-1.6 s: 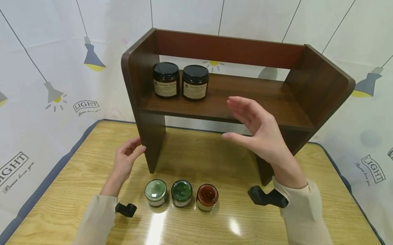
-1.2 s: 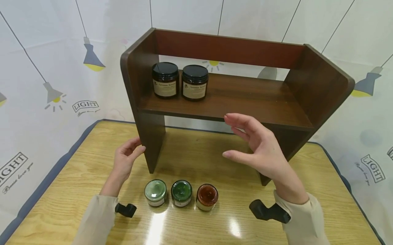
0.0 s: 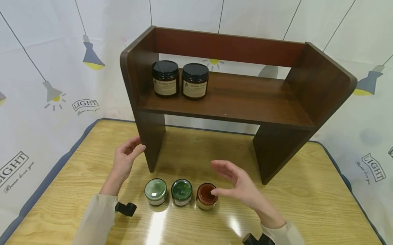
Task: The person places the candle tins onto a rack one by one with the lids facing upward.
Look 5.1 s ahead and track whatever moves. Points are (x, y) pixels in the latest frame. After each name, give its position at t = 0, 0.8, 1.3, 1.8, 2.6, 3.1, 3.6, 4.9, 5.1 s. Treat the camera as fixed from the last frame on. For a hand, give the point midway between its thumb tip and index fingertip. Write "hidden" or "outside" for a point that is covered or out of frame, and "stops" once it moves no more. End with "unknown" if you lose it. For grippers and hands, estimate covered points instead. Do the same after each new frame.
amber glass candle jar with black lid and tan label: (207, 196) (207, 196) (207, 196) (207, 196) (208, 196) (207, 196) (212, 190) (226, 175) (229, 171)
right hand: (212, 174) (210, 184) (208, 190) (206, 192) (206, 195) (206, 193) (209, 188) (223, 174) (226, 170)

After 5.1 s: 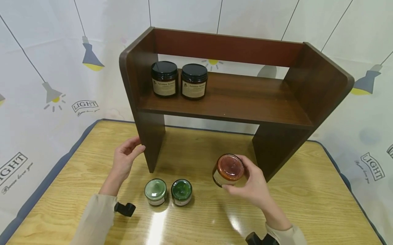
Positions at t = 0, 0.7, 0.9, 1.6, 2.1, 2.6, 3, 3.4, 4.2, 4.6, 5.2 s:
amber glass candle jar with black lid and tan label: (228, 171) (243, 158) (247, 155) (258, 134) (267, 105) (259, 86) (254, 78) (252, 72) (239, 73) (233, 79) (226, 84)
right hand: (225, 170) (238, 158) (242, 154) (252, 135) (257, 109) (253, 90) (253, 82) (249, 76) (239, 71) (231, 73) (225, 78)

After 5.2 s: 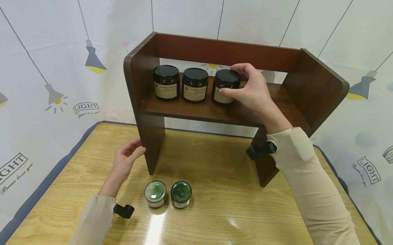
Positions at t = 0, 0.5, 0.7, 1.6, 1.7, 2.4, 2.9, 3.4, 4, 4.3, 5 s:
right hand: (225, 82) (223, 83) (224, 83) (234, 90) (236, 92) (237, 109) (232, 130) (224, 148) (209, 162) (203, 169) (193, 184)

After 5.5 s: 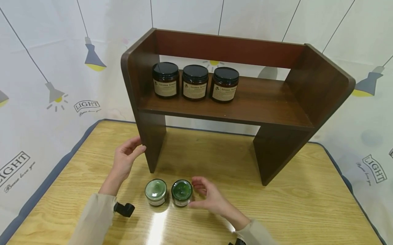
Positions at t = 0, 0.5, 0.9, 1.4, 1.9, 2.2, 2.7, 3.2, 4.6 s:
green glass candle jar with black lid and white label: (182, 193) (182, 193) (182, 193) (182, 193) (181, 193) (181, 192) (185, 189) (191, 185) (224, 169)
right hand: (191, 189) (188, 190) (186, 190) (184, 190) (183, 190) (183, 190) (186, 187) (191, 183) (222, 168)

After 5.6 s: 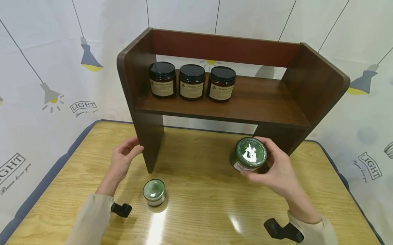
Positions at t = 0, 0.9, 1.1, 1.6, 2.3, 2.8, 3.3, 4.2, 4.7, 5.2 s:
green glass candle jar with black lid and white label: (249, 155) (279, 125) (283, 115) (279, 96) (277, 82) (271, 82) (262, 82) (251, 88) stops
right hand: (245, 156) (272, 128) (275, 119) (271, 99) (275, 86) (274, 79) (261, 79) (250, 84) stops

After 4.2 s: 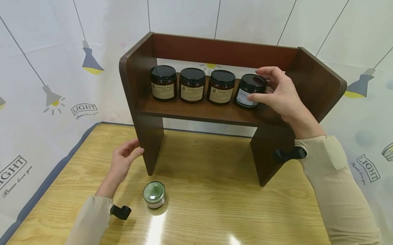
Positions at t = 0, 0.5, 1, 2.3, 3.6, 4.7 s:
right hand: (250, 87) (248, 87) (249, 85) (255, 108) (211, 158) (179, 179)

